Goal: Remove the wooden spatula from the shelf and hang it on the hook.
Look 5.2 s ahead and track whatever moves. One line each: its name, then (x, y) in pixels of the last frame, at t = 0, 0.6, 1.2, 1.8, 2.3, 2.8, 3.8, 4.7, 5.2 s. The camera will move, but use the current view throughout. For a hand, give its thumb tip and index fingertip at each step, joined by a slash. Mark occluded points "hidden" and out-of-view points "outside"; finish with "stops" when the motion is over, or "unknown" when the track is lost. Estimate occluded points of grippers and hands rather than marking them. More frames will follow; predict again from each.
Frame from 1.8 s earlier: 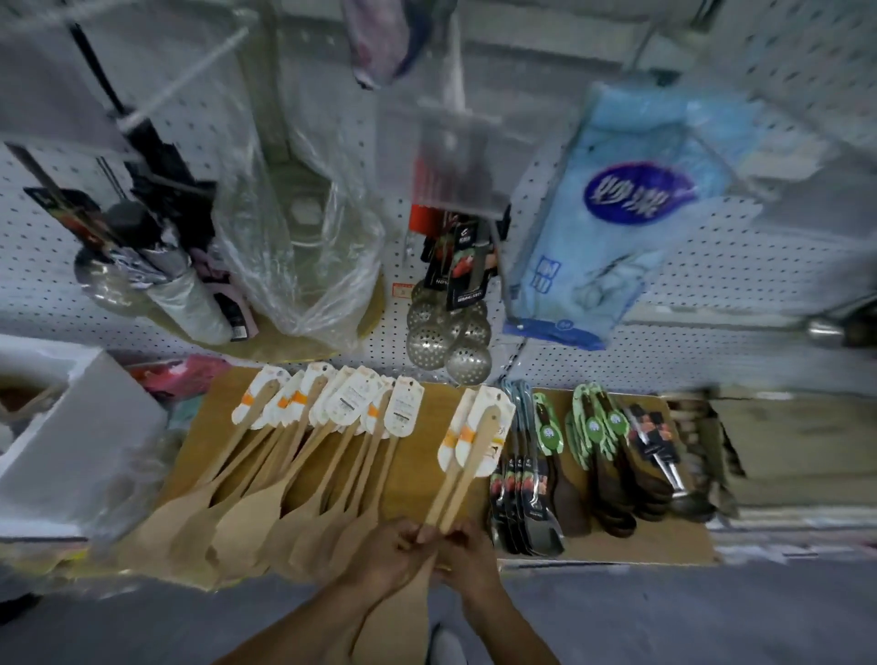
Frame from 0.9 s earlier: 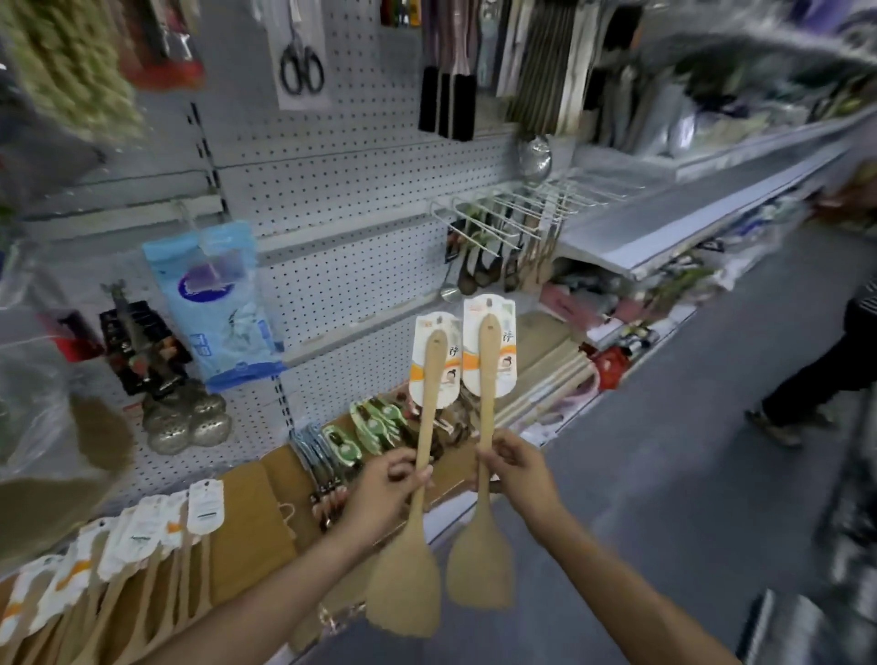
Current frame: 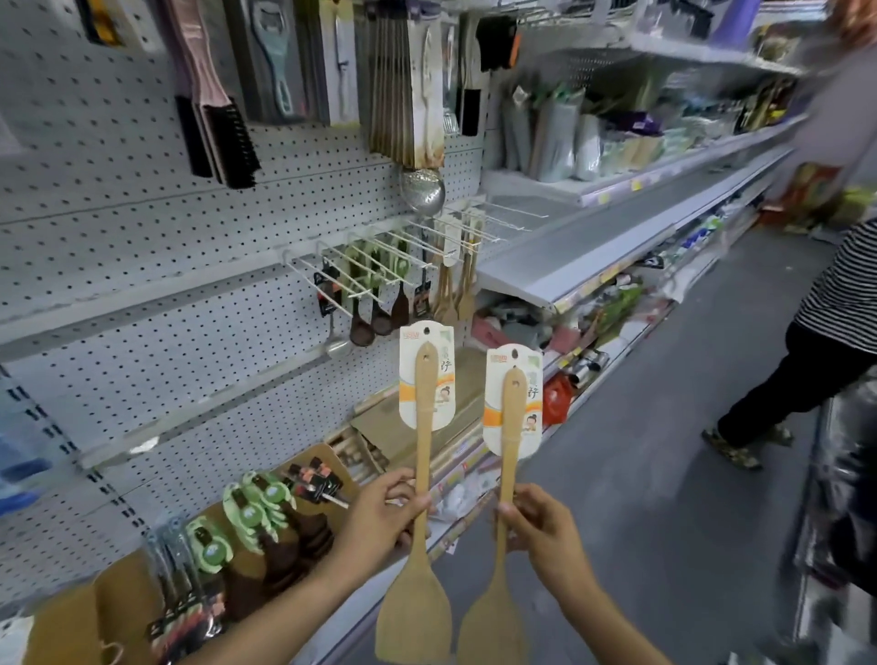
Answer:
wooden spatula with white label: (421, 494) (503, 346) (562, 304) (555, 281) (542, 274) (538, 262) (542, 273) (542, 273) (525, 270)
wooden spatula with white label: (504, 510) (551, 387) (574, 331) (552, 308) (539, 306) (516, 291) (477, 262) stops
left hand: (428, 495)/(426, 492) (502, 364)/(501, 369) (549, 325)/(551, 327) (543, 306)/(548, 301) (533, 303)/(536, 300) (531, 292)/(532, 287) (534, 300)/(536, 299) (535, 307)/(533, 303) (520, 302)/(518, 302)
right hand: (501, 507)/(497, 507) (552, 374)/(546, 367) (582, 308)/(581, 313) (558, 282)/(560, 290) (542, 283)/(543, 286) (522, 268)/(521, 272) (537, 288)/(522, 278) (525, 274)/(517, 279) (508, 273)/(503, 272)

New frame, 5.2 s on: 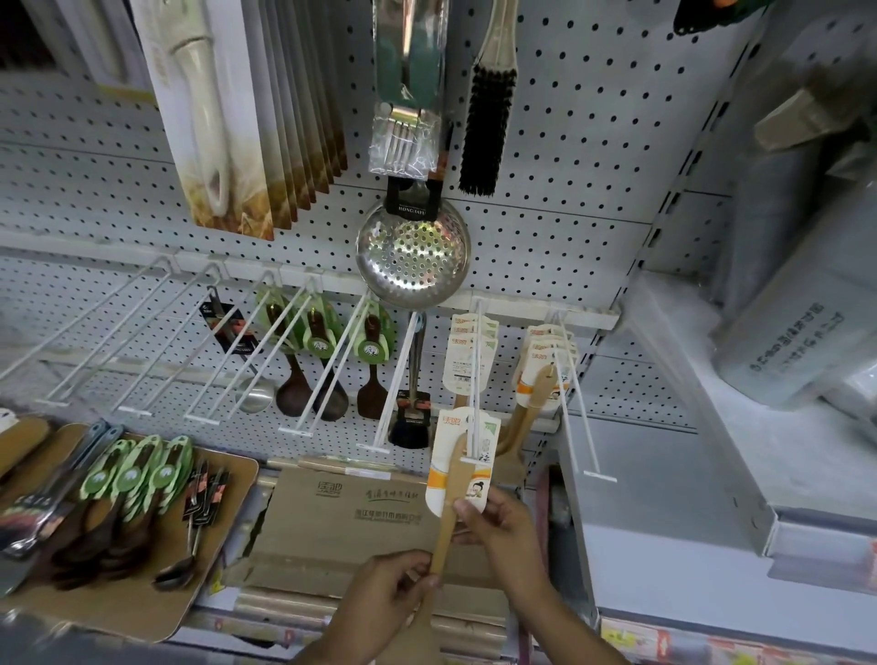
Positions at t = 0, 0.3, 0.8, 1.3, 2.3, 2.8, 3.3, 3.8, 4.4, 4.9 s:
wooden spatula with white label: (441, 548) (450, 501) (452, 467) (455, 430) (459, 409) stops
left hand: (437, 580)/(441, 573) (449, 520)/(454, 521) (450, 481)/(454, 481) (447, 481)/(447, 453) (223, 587)/(219, 540) outside outside outside outside outside
right hand: (460, 505)/(453, 496) (466, 457)/(460, 444) (466, 424)/(463, 412) (474, 429)/(483, 411) (270, 558)/(258, 522) outside outside outside outside outside

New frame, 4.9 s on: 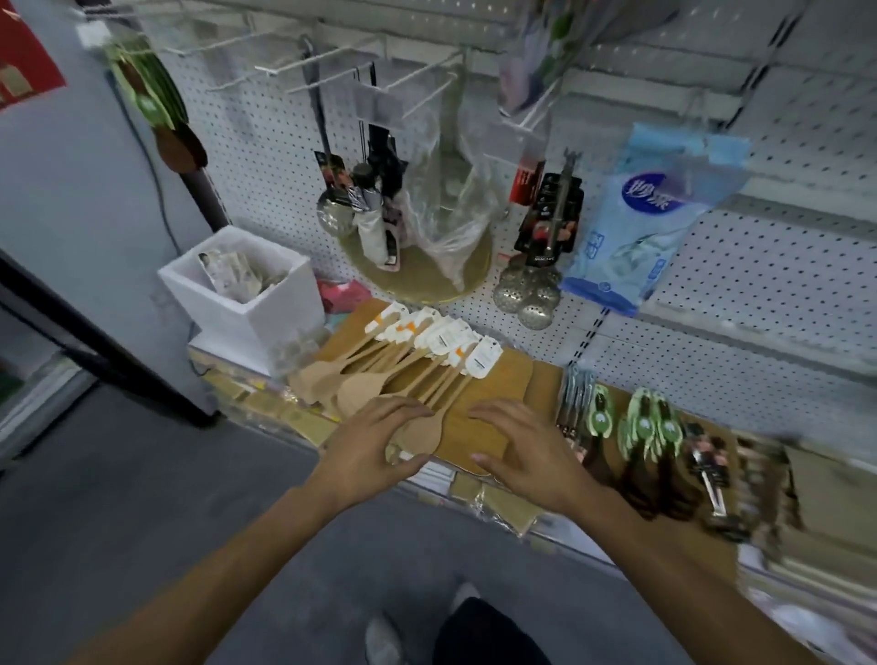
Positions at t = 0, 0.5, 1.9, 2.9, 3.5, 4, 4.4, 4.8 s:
wooden spatula with white label: (441, 387) (441, 387) (475, 420) outside outside outside outside outside
wooden spatula with white label: (451, 398) (451, 398) (488, 449) outside outside outside outside outside
left hand: (433, 454)/(433, 413) (440, 408)/(439, 387) (472, 433)/(478, 425) outside outside outside outside outside
right hand: (469, 451)/(465, 411) (458, 423)/(463, 395) (472, 429)/(475, 443) outside outside outside outside outside

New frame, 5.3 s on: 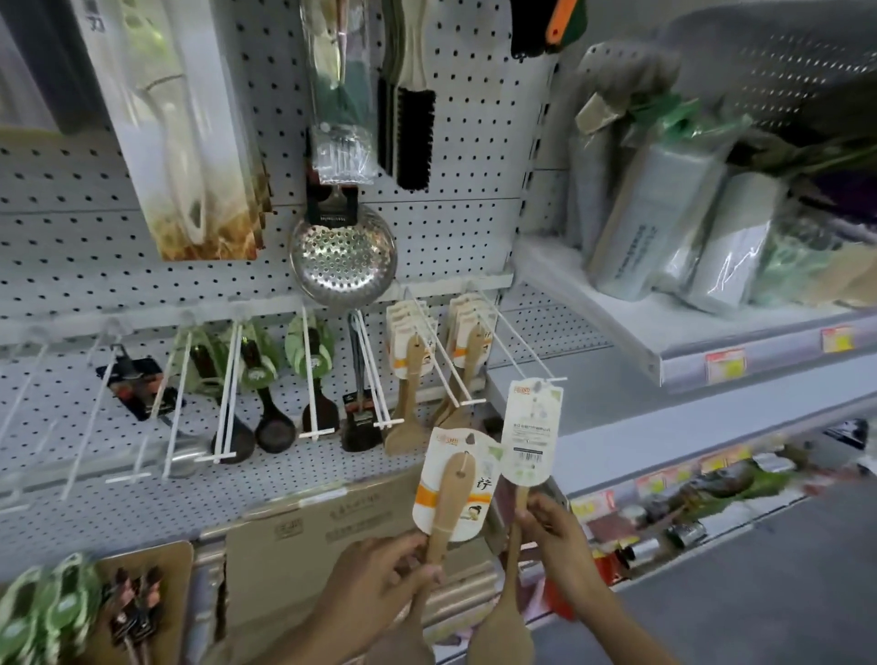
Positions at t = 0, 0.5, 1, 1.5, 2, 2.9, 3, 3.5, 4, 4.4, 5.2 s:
wooden spatula with white label: (429, 573) (440, 531) (482, 504) (508, 500) (511, 518) (485, 511) (484, 511) (463, 461) (449, 421) (440, 387) (424, 411)
wooden spatula with white label: (515, 535) (509, 513) (489, 444) (478, 409) (470, 390) stops
left hand: (441, 568)/(443, 558) (448, 542)/(443, 538) (476, 526)/(467, 512) (491, 520)/(480, 518) (490, 539)/(483, 532) (472, 550)/(471, 540) (473, 548)/(471, 539) (453, 500)/(456, 502) (438, 463)/(445, 459) (429, 472)/(421, 450) (237, 652)/(212, 618)
right hand: (521, 514)/(517, 522) (512, 495)/(509, 503) (490, 423)/(496, 433) (496, 413)/(495, 421) (479, 490)/(469, 486) (461, 468)/(453, 458) (462, 466)/(454, 457) (441, 421)/(435, 411) (428, 380)/(425, 376) (430, 392)/(433, 384) (275, 582)/(241, 566)

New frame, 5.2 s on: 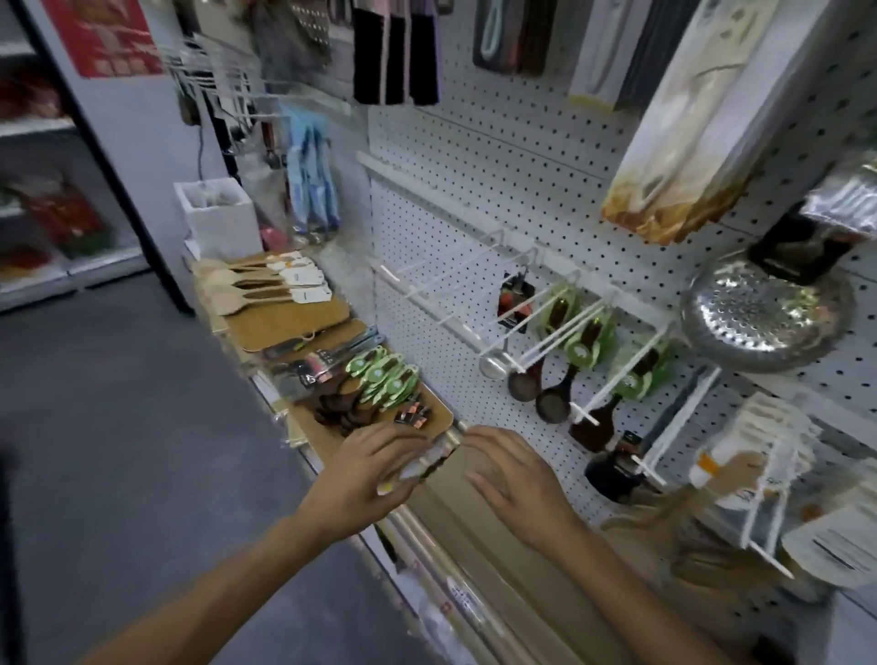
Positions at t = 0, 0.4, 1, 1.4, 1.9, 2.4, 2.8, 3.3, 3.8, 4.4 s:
wooden spatula with white label: hidden hidden hidden hidden hidden (252, 280) (252, 280) (255, 287) (239, 275) (185, 254)
wooden spatula with white label: (270, 299) (270, 299) (270, 299) (270, 299) (270, 299) (270, 299) (270, 299) (268, 301) (254, 295) (192, 273)
left hand: (422, 474)/(429, 444) (222, 421)/(234, 386) (94, 358)/(105, 323) (103, 282)/(111, 255) (122, 242)/(135, 227) (147, 231)/(164, 223) (212, 255)/(224, 253) (254, 288)/(258, 290) (245, 277)/(239, 281) (187, 259)/(193, 257)
right hand: (467, 469)/(463, 439) (259, 416)/(267, 385) (119, 345)/(127, 317) (126, 277)/(133, 258) (145, 238)/(156, 225) (152, 224)/(172, 222) (224, 269)/(234, 271) (261, 299)/(261, 303) (250, 292)/(251, 292) (197, 264)/(193, 268)

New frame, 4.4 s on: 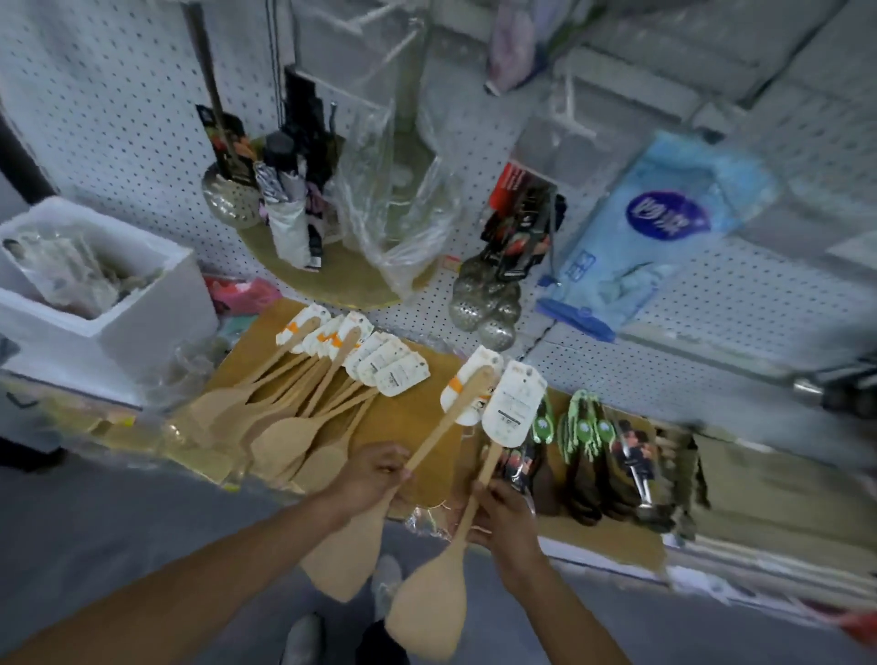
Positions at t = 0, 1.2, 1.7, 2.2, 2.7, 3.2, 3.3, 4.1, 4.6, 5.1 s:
wooden spatula with white label: (401, 476) outside outside outside outside outside outside outside outside outside
wooden spatula with white label: (473, 507) outside outside outside outside outside outside outside outside outside
left hand: (404, 479)/(408, 467) outside outside outside outside outside outside outside outside outside
right hand: (475, 488)/(468, 499) outside outside outside outside outside outside outside outside outside

